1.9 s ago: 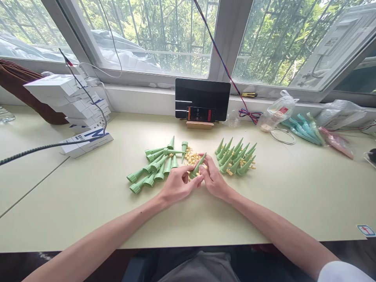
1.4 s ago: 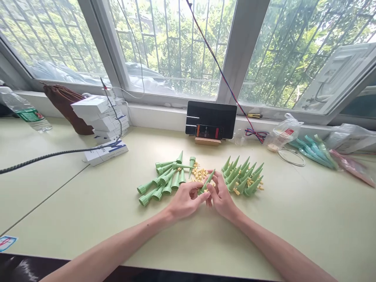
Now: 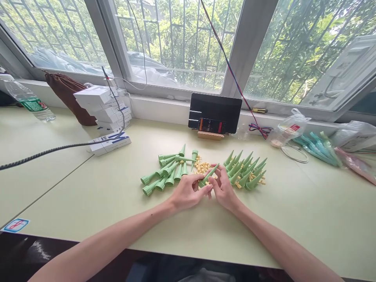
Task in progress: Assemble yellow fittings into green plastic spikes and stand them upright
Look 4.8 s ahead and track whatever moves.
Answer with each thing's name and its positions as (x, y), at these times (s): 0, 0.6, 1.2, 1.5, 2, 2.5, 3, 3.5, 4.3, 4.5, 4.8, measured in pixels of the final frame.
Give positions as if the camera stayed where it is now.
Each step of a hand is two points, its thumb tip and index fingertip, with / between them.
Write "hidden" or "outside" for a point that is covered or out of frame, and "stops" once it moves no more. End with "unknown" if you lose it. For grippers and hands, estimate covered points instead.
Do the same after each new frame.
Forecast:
green plastic spike: (208, 176) (210, 176) (209, 177) (209, 177) (207, 177) (203, 169) stops
left hand: (212, 186)/(210, 184) (212, 186)/(212, 187) (211, 186)/(211, 188) (212, 187)/(211, 191) (208, 188)/(212, 175) (206, 179)/(202, 172) (203, 179)/(204, 172) (207, 179)/(207, 178) (207, 175)/(211, 180) (208, 175)/(208, 183) (208, 175)/(207, 184)
right hand: (210, 177)/(210, 168) (210, 177)/(213, 171) (210, 177)/(212, 171) (208, 177)/(213, 174) (209, 176)/(208, 168) (209, 177)/(205, 175) (205, 180)/(203, 179) (210, 174)/(208, 176) (207, 183)/(205, 189) stops

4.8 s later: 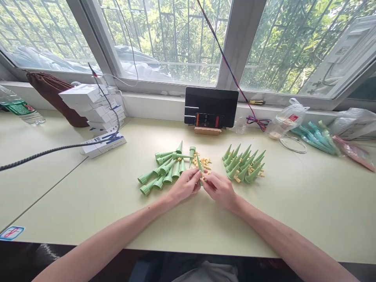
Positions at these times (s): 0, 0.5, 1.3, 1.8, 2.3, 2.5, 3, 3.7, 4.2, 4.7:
green plastic spike: (200, 167) (200, 167) (200, 167) (200, 168) (194, 167) (197, 171) (197, 176) (196, 182) stops
left hand: (206, 172)/(205, 180) (206, 172)/(203, 181) (206, 171)/(206, 179) (206, 172)/(206, 180) (198, 165)/(195, 165) (200, 174)/(199, 163) (199, 173)/(199, 174) (215, 205)/(208, 211) (213, 201)/(205, 209) (201, 172)/(200, 176)
right hand: (205, 181)/(202, 185) (205, 181)/(202, 185) (205, 180)/(204, 185) (205, 180)/(203, 184) (212, 168)/(209, 168) (211, 169)/(208, 169) (212, 169)/(208, 168) (204, 172)/(201, 171) (204, 171)/(203, 173) (208, 171)/(206, 170)

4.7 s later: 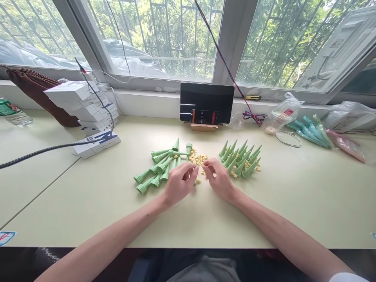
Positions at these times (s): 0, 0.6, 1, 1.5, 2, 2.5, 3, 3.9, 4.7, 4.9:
green plastic spike: (194, 179) (194, 179) (194, 179) (194, 179) (194, 179) (194, 179) (194, 179) (198, 174) (194, 168) (194, 163)
left hand: (197, 169)/(197, 173) (197, 167)/(196, 173) (197, 168)/(196, 175) (196, 167)/(194, 175) (195, 167)/(194, 175) (192, 163)/(184, 176) (193, 166)/(198, 158) (202, 178)/(200, 177) (199, 171)/(199, 164) (199, 168)/(198, 157)
right hand: (205, 167)/(203, 167) (203, 169)/(202, 168) (202, 168)/(202, 175) (201, 166)/(202, 177) (201, 167)/(201, 176) (206, 163)/(203, 165) (207, 170)/(203, 168) (207, 170)/(204, 170) (209, 167)/(207, 166) (211, 166)/(208, 165)

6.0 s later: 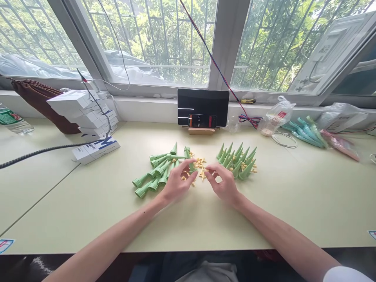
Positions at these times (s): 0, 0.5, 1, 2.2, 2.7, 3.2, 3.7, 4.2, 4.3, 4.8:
left hand: (198, 172)/(198, 161) (199, 176)/(199, 164) (199, 179)/(202, 166) (199, 180)/(203, 171) stops

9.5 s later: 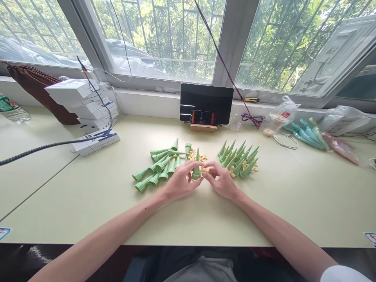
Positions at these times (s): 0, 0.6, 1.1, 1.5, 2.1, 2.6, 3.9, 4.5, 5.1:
left hand: (202, 177)/(206, 167) (202, 178)/(206, 167) (202, 176)/(203, 156) (201, 169)/(200, 156) (203, 173)/(204, 162) (204, 174)/(204, 169) (204, 174)/(204, 173) (205, 175)/(206, 173) (203, 173)/(203, 172)
right hand: (204, 173)/(204, 171) (206, 171)/(207, 177) (205, 172)/(205, 172) (204, 173)/(204, 174) (204, 173)/(205, 176) (204, 173)/(203, 177) (204, 173)/(205, 177) (205, 172)/(211, 182) (204, 173)/(203, 177)

